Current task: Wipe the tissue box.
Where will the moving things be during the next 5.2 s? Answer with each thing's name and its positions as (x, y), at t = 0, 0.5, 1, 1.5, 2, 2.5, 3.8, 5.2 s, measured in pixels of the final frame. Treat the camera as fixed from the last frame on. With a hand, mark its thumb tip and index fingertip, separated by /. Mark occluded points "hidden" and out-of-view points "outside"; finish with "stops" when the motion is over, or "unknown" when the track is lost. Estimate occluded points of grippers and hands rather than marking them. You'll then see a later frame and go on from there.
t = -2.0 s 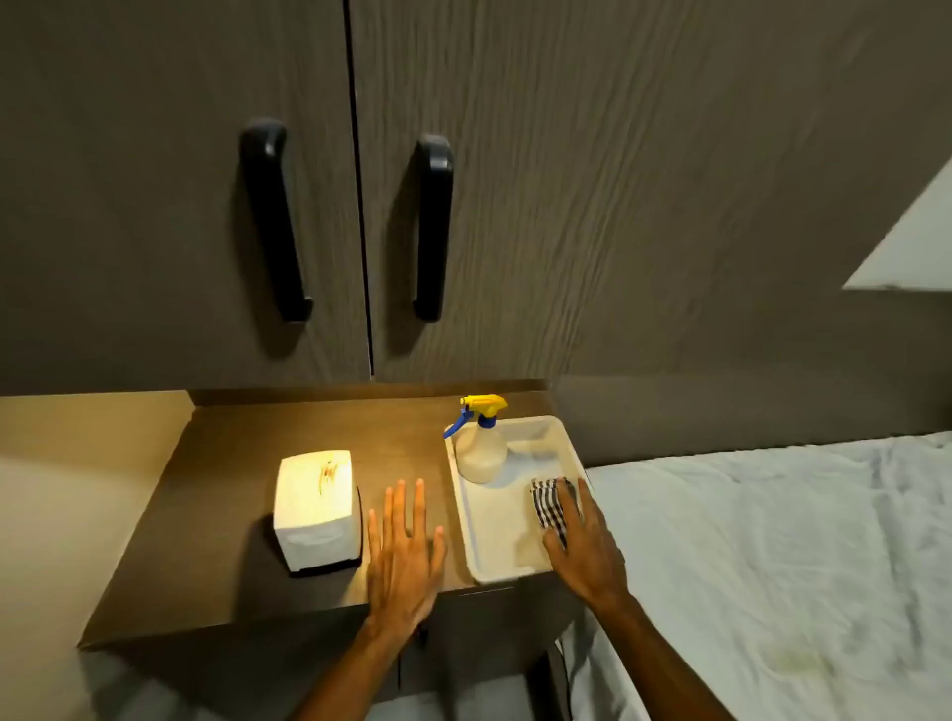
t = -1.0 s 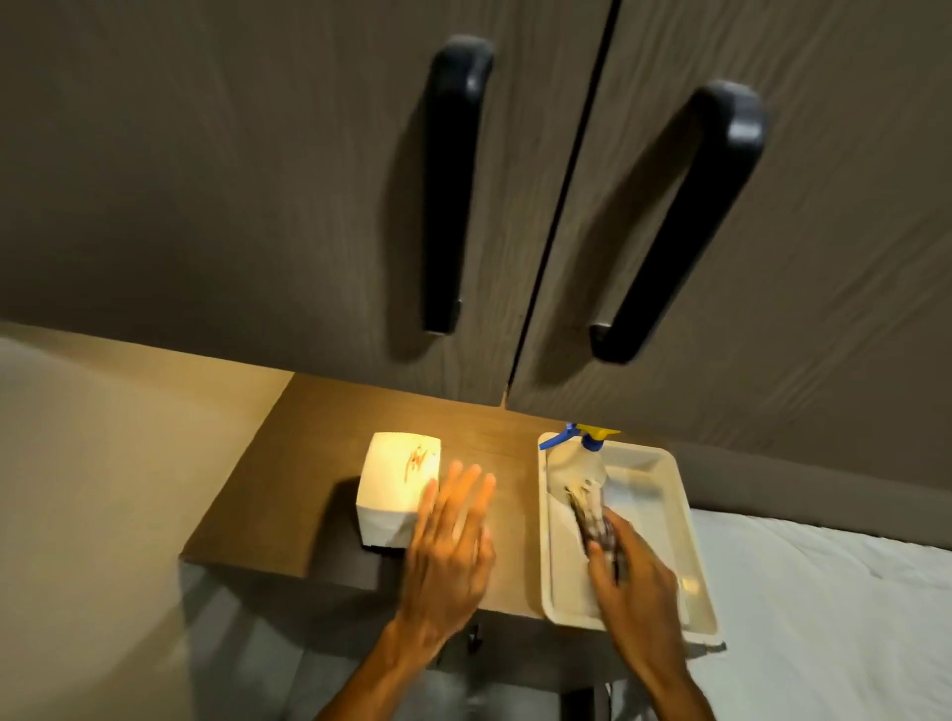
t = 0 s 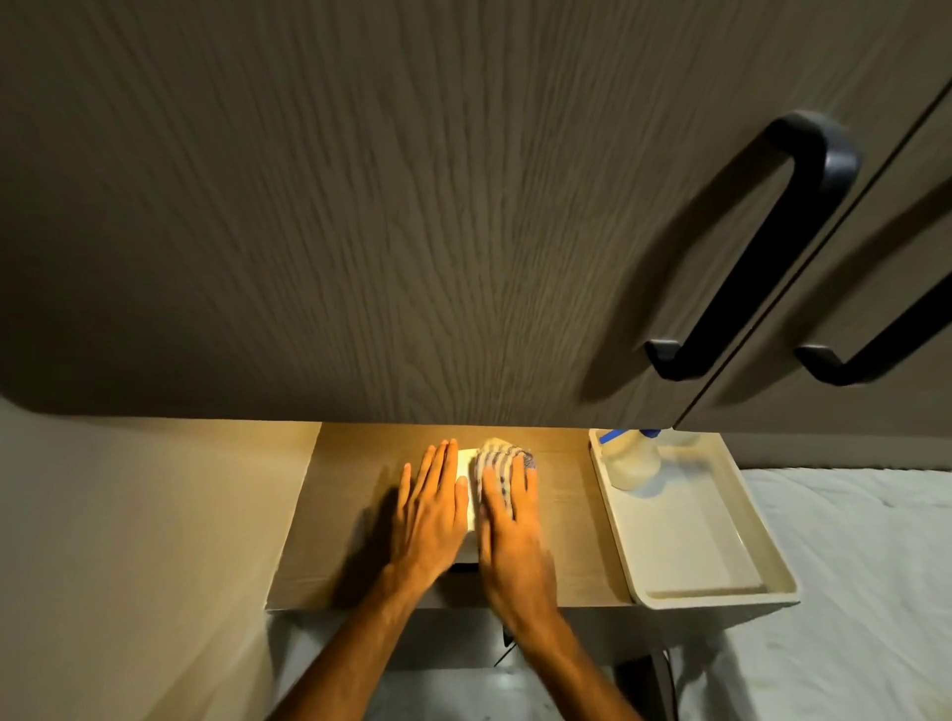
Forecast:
black-and-white checkered rag: (501, 473) (515, 473) (516, 468) (507, 462) (508, 461) (511, 459) (488, 443) (525, 480)
left hand: (459, 486)/(449, 448) (459, 484)/(448, 447) (459, 482)/(451, 446) (458, 480)/(450, 443) (464, 483)/(453, 444) (462, 479)/(453, 442) (460, 485)/(450, 451) (512, 454)/(483, 422)
right hand: (480, 510)/(495, 462) (494, 509)/(512, 466) (497, 500)/(513, 456) (488, 499)/(504, 454) (490, 497)/(502, 455) (495, 497)/(508, 450) (480, 470)/(486, 429) (521, 498)/(524, 479)

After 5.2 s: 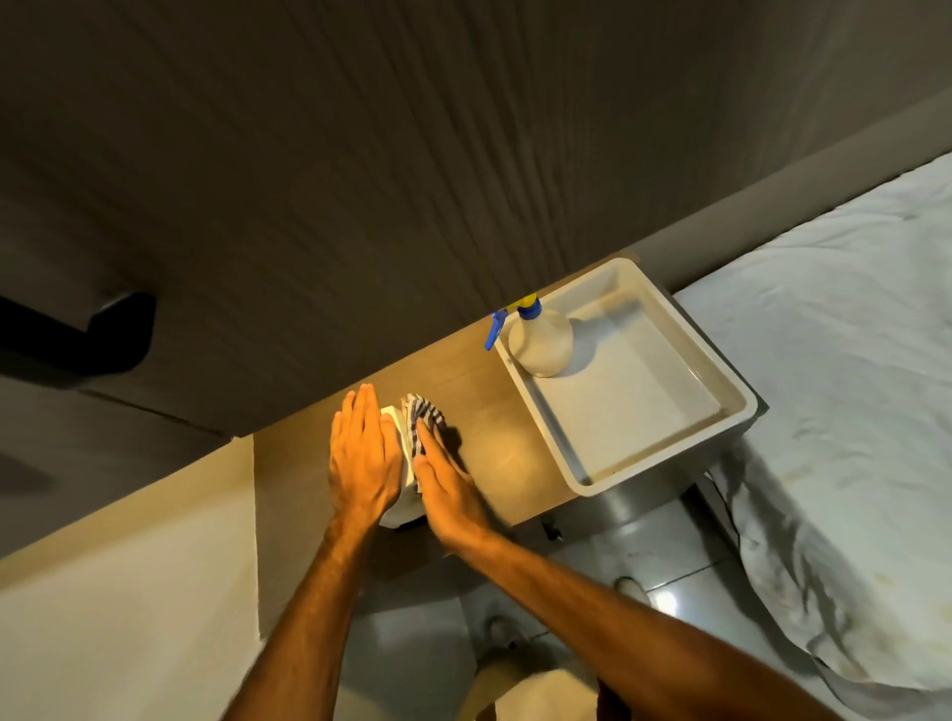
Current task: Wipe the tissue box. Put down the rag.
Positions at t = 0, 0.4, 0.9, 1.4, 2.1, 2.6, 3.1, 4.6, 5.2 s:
black-and-white checkered rag: (424, 427) (431, 420) (424, 409) (422, 409) (425, 436) (429, 439) (434, 429) (617, 329) (648, 378)
left hand: (383, 416)/(360, 390) (382, 417)/(359, 389) (383, 419)/(361, 389) (382, 417)/(363, 388) (381, 417)/(363, 390) (377, 419)/(362, 391) (380, 418)/(362, 391) (481, 409)/(462, 369) (535, 445)/(501, 415)
right hand: (419, 451)/(426, 424) (429, 442)/(433, 415) (425, 428)/(429, 401) (425, 424)/(426, 399) (426, 459)/(423, 430) (424, 462)/(424, 434) (428, 452)/(431, 426) (632, 354)/(625, 325) (659, 385)/(654, 369)

